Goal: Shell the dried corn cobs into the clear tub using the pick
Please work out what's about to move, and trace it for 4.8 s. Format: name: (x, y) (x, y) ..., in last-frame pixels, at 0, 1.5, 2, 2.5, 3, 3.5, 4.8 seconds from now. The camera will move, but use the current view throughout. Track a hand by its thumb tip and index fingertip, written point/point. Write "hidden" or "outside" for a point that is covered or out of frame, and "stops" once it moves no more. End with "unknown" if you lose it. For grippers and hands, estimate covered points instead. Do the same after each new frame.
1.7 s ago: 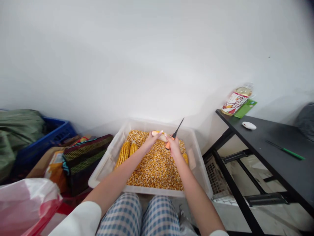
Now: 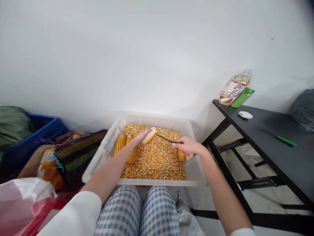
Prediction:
partly shelled corn cob: (149, 136) hidden (151, 147) (150, 147) (150, 147) (150, 147) (159, 141)
pick with orange and black handle: (173, 142) (163, 151) (162, 153) (166, 153) (164, 154) hidden (175, 134)
right hand: (173, 146)/(177, 151) (158, 150)/(161, 153) (158, 150)/(159, 155) (163, 153)/(165, 159) (161, 153)/(161, 159) unknown

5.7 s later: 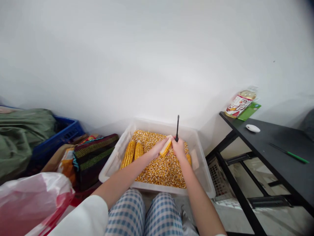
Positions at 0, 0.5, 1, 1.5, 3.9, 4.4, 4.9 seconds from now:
partly shelled corn cob: (166, 147) (159, 140) (160, 146) (160, 151) stops
pick with orange and black handle: (177, 137) (184, 147) (180, 160) (181, 161) (178, 159) (174, 158) (175, 160)
left hand: (169, 137)/(173, 142) (158, 132)/(163, 137) unknown
right hand: (173, 137)/(171, 139) (179, 147)/(181, 153) (178, 164)/(179, 165) (180, 162)/(180, 167) (177, 161)/(181, 166) (172, 159)/(174, 165) (173, 161)/(174, 168)

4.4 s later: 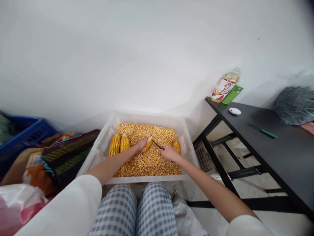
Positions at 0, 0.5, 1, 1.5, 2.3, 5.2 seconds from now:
pick with orange and black handle: (162, 148) (163, 151) (165, 149) (164, 149) (162, 152) (169, 152)
right hand: (160, 150)/(162, 155) (160, 152)/(162, 158) (165, 150)/(168, 155) (163, 150)/(165, 156) (159, 152)/(160, 159) (167, 152)/(169, 157)

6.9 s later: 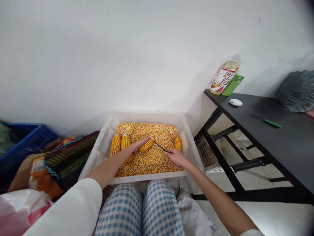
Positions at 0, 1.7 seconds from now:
pick with orange and black handle: (167, 151) (160, 149)
right hand: (165, 153)/(167, 159) (159, 151)/(161, 153)

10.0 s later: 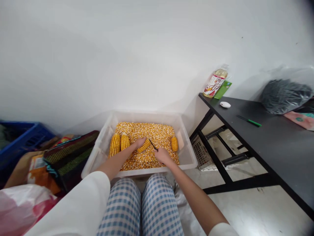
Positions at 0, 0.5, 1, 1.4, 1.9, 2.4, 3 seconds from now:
partly shelled corn cob: hidden (144, 146) (144, 146) (144, 145) (144, 145) (145, 143) (142, 126)
pick with orange and black handle: (156, 149) (157, 151) (158, 150) (157, 150) (158, 149) (165, 140) (152, 126)
right hand: (154, 150)/(156, 155) (156, 153)/(158, 155) (156, 151)/(158, 154) (157, 152)/(159, 155) (157, 152)/(159, 154) (163, 140)/(163, 144) (148, 127)/(149, 131)

